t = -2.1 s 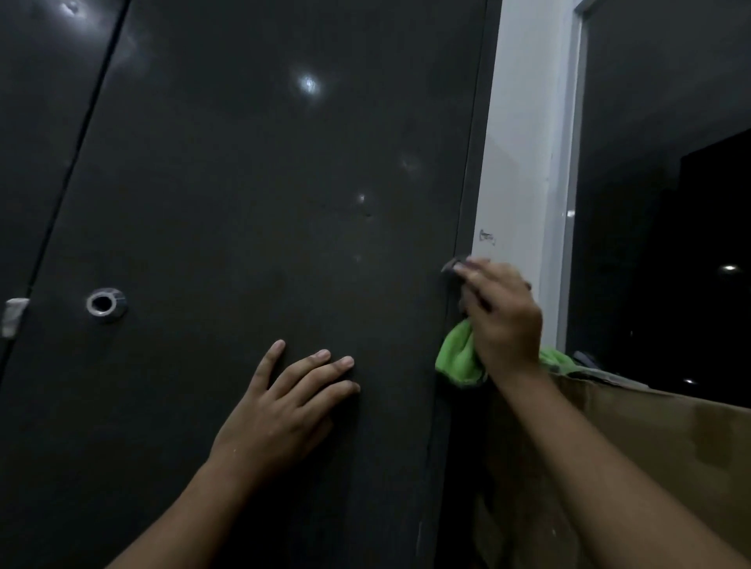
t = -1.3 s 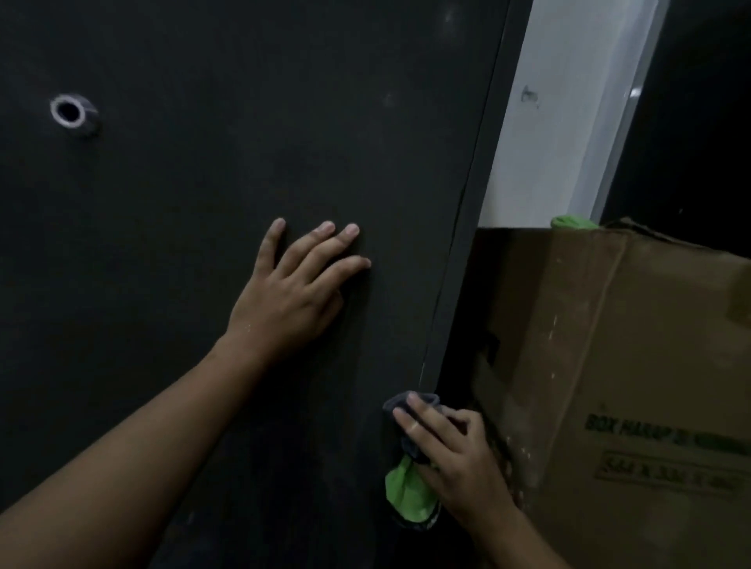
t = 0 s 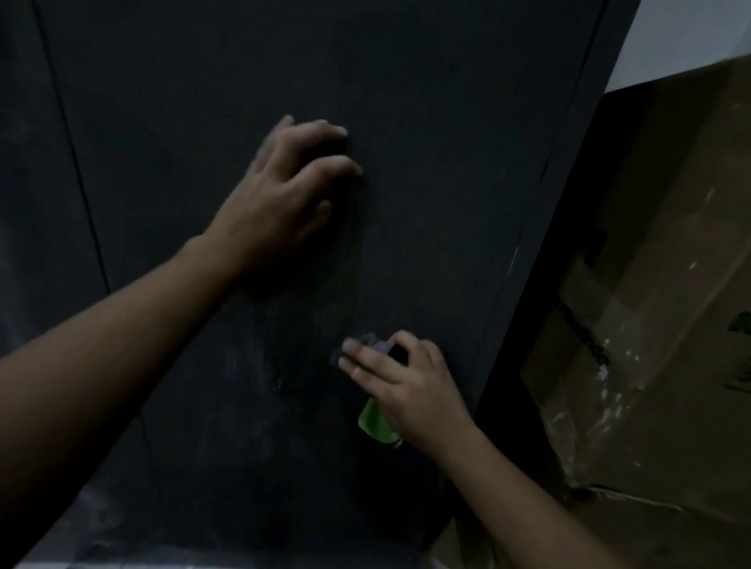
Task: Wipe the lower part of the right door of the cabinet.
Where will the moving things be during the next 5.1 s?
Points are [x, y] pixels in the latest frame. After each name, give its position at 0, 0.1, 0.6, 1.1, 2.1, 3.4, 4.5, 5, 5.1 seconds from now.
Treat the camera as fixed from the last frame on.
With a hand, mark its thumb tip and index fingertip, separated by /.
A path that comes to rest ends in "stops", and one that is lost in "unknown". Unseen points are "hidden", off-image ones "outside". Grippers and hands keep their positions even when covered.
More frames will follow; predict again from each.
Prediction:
grey and green cleaning cloth: [373, 385] [375, 404] [314, 348] [292, 337] [323, 207] [216, 283] [141, 334] [151, 345] [149, 283]
left hand: [328, 193]/[346, 153] [286, 196]/[300, 161] [258, 215]/[270, 186] [256, 221]/[271, 191] [253, 232]/[269, 199] [192, 290]/[195, 253] [138, 329]/[114, 324] [162, 339]/[132, 328] [153, 283]/[123, 263]
right hand: [377, 375]/[346, 352] [375, 403]/[344, 382] [310, 328]/[287, 309] [296, 312]/[276, 291] [320, 229]/[296, 177] [333, 271]/[300, 241] [314, 328]/[276, 283] stops

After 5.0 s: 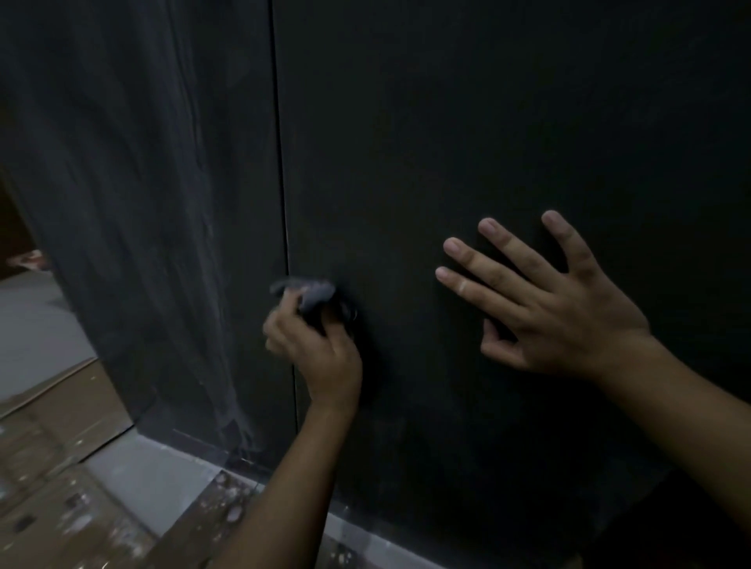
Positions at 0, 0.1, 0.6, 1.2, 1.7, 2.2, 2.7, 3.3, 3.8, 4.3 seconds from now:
grey and green cleaning cloth: [315, 305] [322, 241] [366, 361] [354, 425] [349, 468] [364, 482] [309, 267] [370, 394] [413, 261] [501, 402]
left hand: [324, 300]/[300, 285] [325, 242]/[302, 218] [389, 356]/[373, 340] [347, 408]/[328, 403] [331, 446]/[314, 450] [324, 470]/[321, 492] [318, 254]/[290, 248] [390, 400]/[389, 374] [444, 264]/[418, 224] [524, 418]/[560, 404]
right hand: [483, 312]/[453, 251] [482, 315]/[453, 252] [474, 319]/[443, 260] [441, 366]/[409, 316] [422, 386]/[390, 339] [424, 383]/[391, 338] [429, 390]/[406, 349] [538, 380]/[508, 324] [600, 345]/[574, 294] [662, 331]/[649, 264]

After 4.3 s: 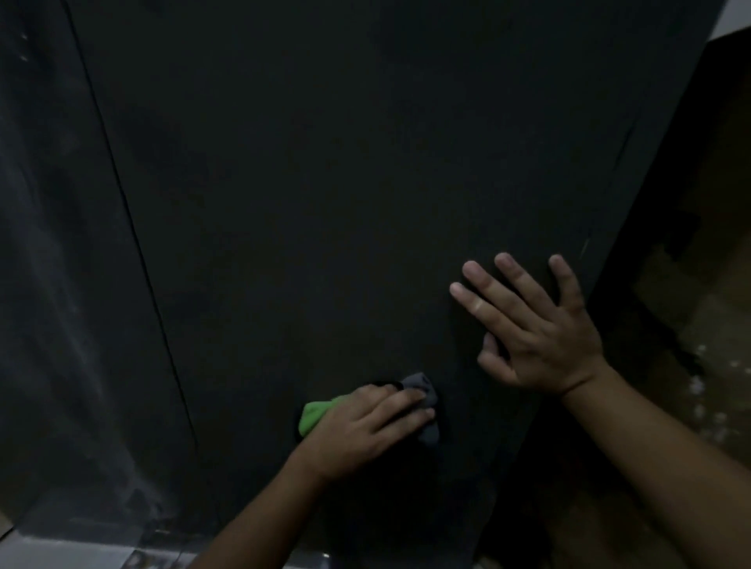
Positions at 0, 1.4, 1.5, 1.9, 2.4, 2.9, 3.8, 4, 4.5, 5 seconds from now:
grey and green cleaning cloth: [381, 408] [443, 469] [463, 483] [512, 447] [453, 433] [507, 415] [432, 534] [480, 511] [477, 555] [438, 565]
left hand: [401, 418]/[429, 400] [464, 485]/[479, 467] [465, 482]/[478, 465] [509, 441]/[520, 432] [430, 335]/[440, 334] [444, 373]/[453, 354] [412, 441]/[419, 424] [410, 447]/[419, 428] [409, 457]/[418, 440] [409, 465]/[416, 448]
right hand: [485, 325]/[460, 274] [503, 481]/[474, 426] [489, 518]/[467, 455] [482, 456]/[515, 418] [449, 443]/[442, 432] [514, 419]/[501, 406] [448, 558]/[428, 547] [487, 518]/[473, 506] [487, 563]/[471, 551] outside

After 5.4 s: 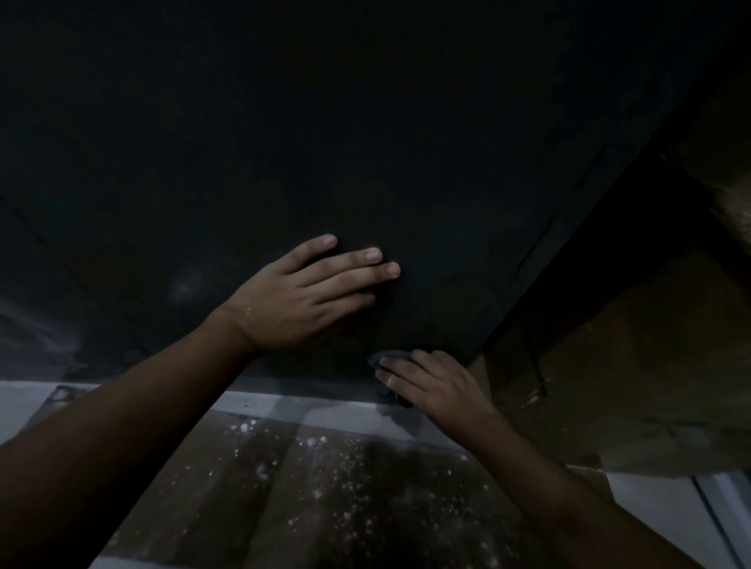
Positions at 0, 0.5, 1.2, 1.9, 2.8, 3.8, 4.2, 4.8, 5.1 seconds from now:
grey and green cleaning cloth: [394, 371] [322, 355] [287, 378] [159, 361] [150, 331] [174, 231] [312, 305] [348, 111] [351, 316]
left hand: [350, 293]/[379, 276] [166, 281]/[205, 255] [144, 312]/[166, 273] [154, 341]/[150, 343] [157, 316]/[124, 312] [183, 234]/[155, 198] [308, 333]/[329, 299] [339, 136]/[351, 66] [334, 331]/[375, 319]
right hand: [409, 408]/[386, 375] [353, 392]/[310, 357] [300, 402]/[272, 388] [177, 389]/[134, 355] [233, 278]/[202, 250] [389, 249]/[342, 203] [394, 230]/[353, 175] [504, 111]/outside [490, 141]/[480, 10]

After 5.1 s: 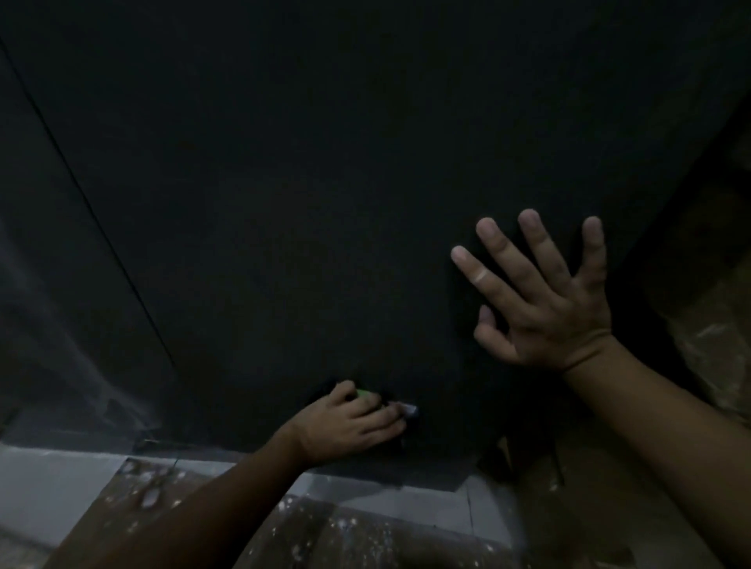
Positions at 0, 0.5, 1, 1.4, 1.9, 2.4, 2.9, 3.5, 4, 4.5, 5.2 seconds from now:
grey and green cleaning cloth: [383, 408] [413, 251] [500, 216] [507, 28] [533, 90] outside outside outside outside outside [401, 393]
left hand: [369, 421]/[403, 412] [405, 255]/[411, 219] [518, 234]/[519, 178] outside outside outside outside outside outside outside [363, 300]/[380, 268]
right hand: [482, 295]/[467, 234] [484, 296]/[466, 238] [451, 317]/[523, 199] [517, 84]/outside [550, 132]/[502, 93] [399, 50]/[342, 5] outside outside outside outside [409, 415]/[403, 415]

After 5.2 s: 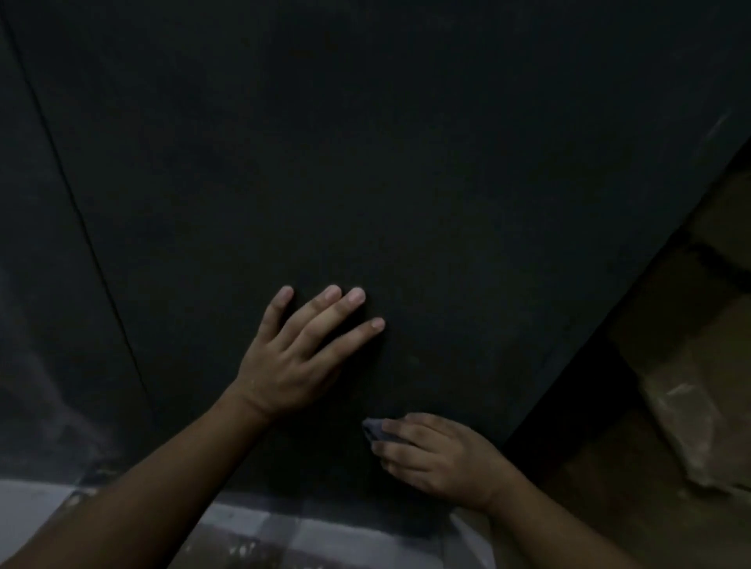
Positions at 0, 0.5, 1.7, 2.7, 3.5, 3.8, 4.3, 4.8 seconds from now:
grey and green cleaning cloth: [383, 434] [383, 505] [344, 507] [275, 506] [315, 501] [349, 483] [474, 392] [455, 429]
left hand: [353, 338]/[374, 308] [316, 411]/[346, 403] [317, 423]/[341, 409] [194, 450]/[219, 449] [186, 452]/[235, 433] [214, 474]/[266, 449] [342, 404]/[376, 363] [335, 414]/[382, 371]
right hand: [390, 458]/[383, 457] [385, 533]/[370, 531] [325, 543]/[315, 534] [257, 547]/[241, 527] [303, 545]/[280, 519] [402, 544]/[357, 515] [481, 418]/[464, 394] [470, 458]/[445, 441]

